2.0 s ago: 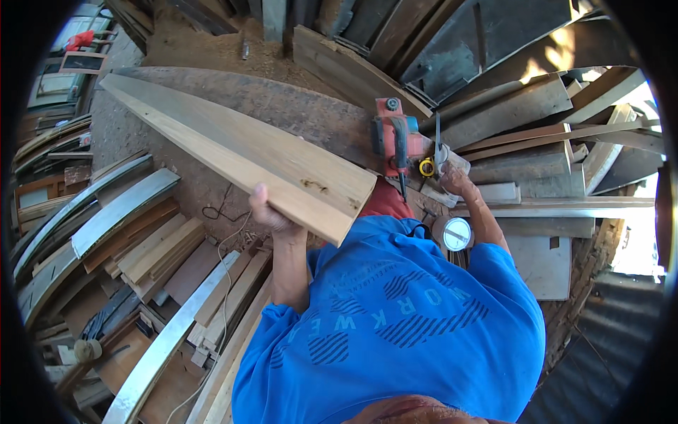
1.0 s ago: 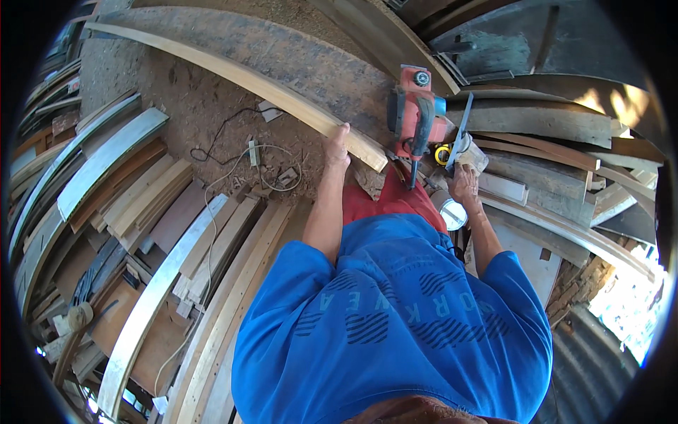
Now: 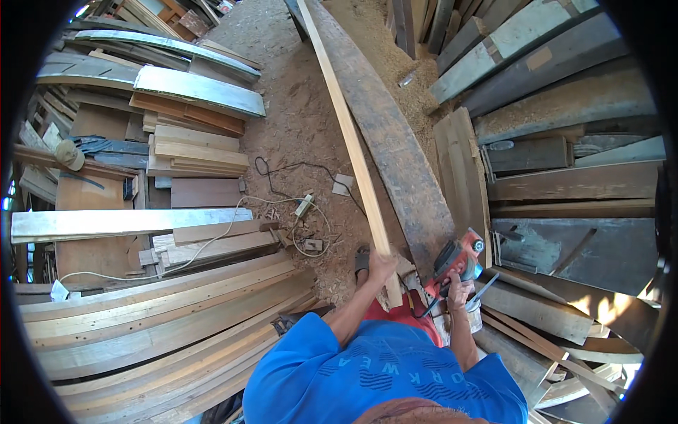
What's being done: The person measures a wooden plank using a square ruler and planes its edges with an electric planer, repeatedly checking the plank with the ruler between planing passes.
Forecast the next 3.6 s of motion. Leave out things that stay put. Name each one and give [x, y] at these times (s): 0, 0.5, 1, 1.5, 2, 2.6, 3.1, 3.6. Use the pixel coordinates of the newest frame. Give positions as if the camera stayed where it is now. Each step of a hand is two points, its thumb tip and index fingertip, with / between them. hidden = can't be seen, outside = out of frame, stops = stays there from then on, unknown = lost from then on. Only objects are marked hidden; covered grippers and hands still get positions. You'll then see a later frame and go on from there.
long pale wooden plank: [347, 132] [391, 156] stops
red electric planer: [456, 265] [463, 256] [442, 248] [429, 241] [418, 214] [405, 184] [389, 155] [377, 135]
black power cord with yellow tape: [415, 311] [435, 304] [436, 296] [433, 314] [413, 302] [399, 287] [392, 275] [384, 262]
left hand: [392, 259]/[381, 242] [413, 209]/[400, 198] [412, 286]/[414, 272] [427, 321]/[434, 308] [407, 302]/[408, 295] [388, 286]/[387, 282] [373, 277]/[373, 273] [363, 269]/[362, 264]
right hand: [453, 271]/[459, 265] [458, 270]/[463, 267] [447, 264]/[443, 266] [431, 261]/[433, 261] [419, 224]/[420, 230] [405, 191]/[408, 200] [391, 158]/[398, 175] [379, 128]/[385, 145]

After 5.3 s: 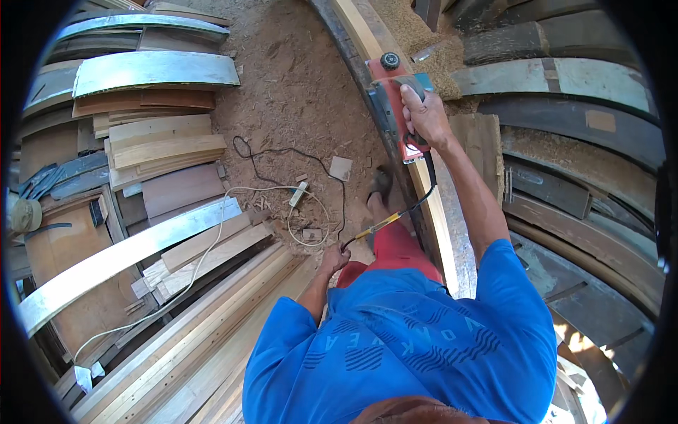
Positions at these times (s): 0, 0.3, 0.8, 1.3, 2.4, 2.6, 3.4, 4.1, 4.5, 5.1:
red electric planer: [399, 106] [389, 83] [379, 59] [367, 34] outside outside outside outside outside outside
black power cord with yellow tape: [383, 223] [378, 212] [372, 196] [358, 181] [341, 137] [337, 127] [329, 105] [317, 79] [313, 69] [304, 45]
left hand: [348, 251]/[344, 250] [342, 234]/[337, 234] [337, 222]/[332, 223] [326, 205]/[321, 207] [299, 155]/[295, 159] [294, 145]/[290, 149] [293, 127]/[289, 131] [277, 107]/[273, 112] [270, 100]/[267, 105] [261, 72]/[256, 77]
right hand: [402, 89]/[405, 105] [390, 67]/[392, 85] [377, 44]/[383, 66] [362, 15]/[370, 41] outside outside outside outside outside outside

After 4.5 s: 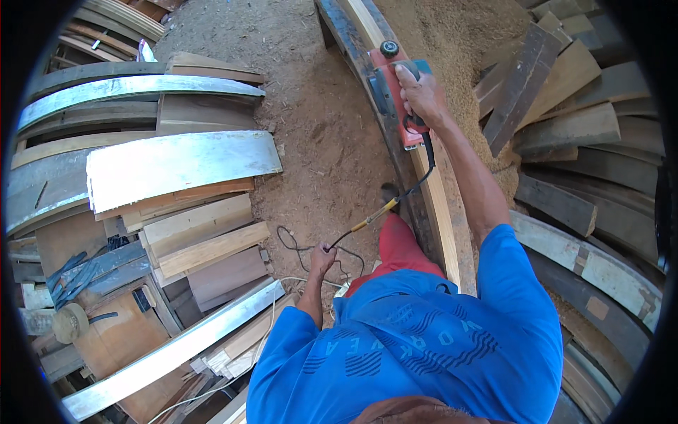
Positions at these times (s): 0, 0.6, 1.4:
red electric planer: [400, 93] [383, 36] [361, 2]
black power cord with yellow tape: [377, 213] [369, 177] [353, 138]
left hand: [334, 247]/[330, 249] [322, 209]/[317, 213] [307, 164]/[302, 167]
right hand: [399, 68]/[406, 90] [378, 16]/[384, 35] outside/[364, 7]

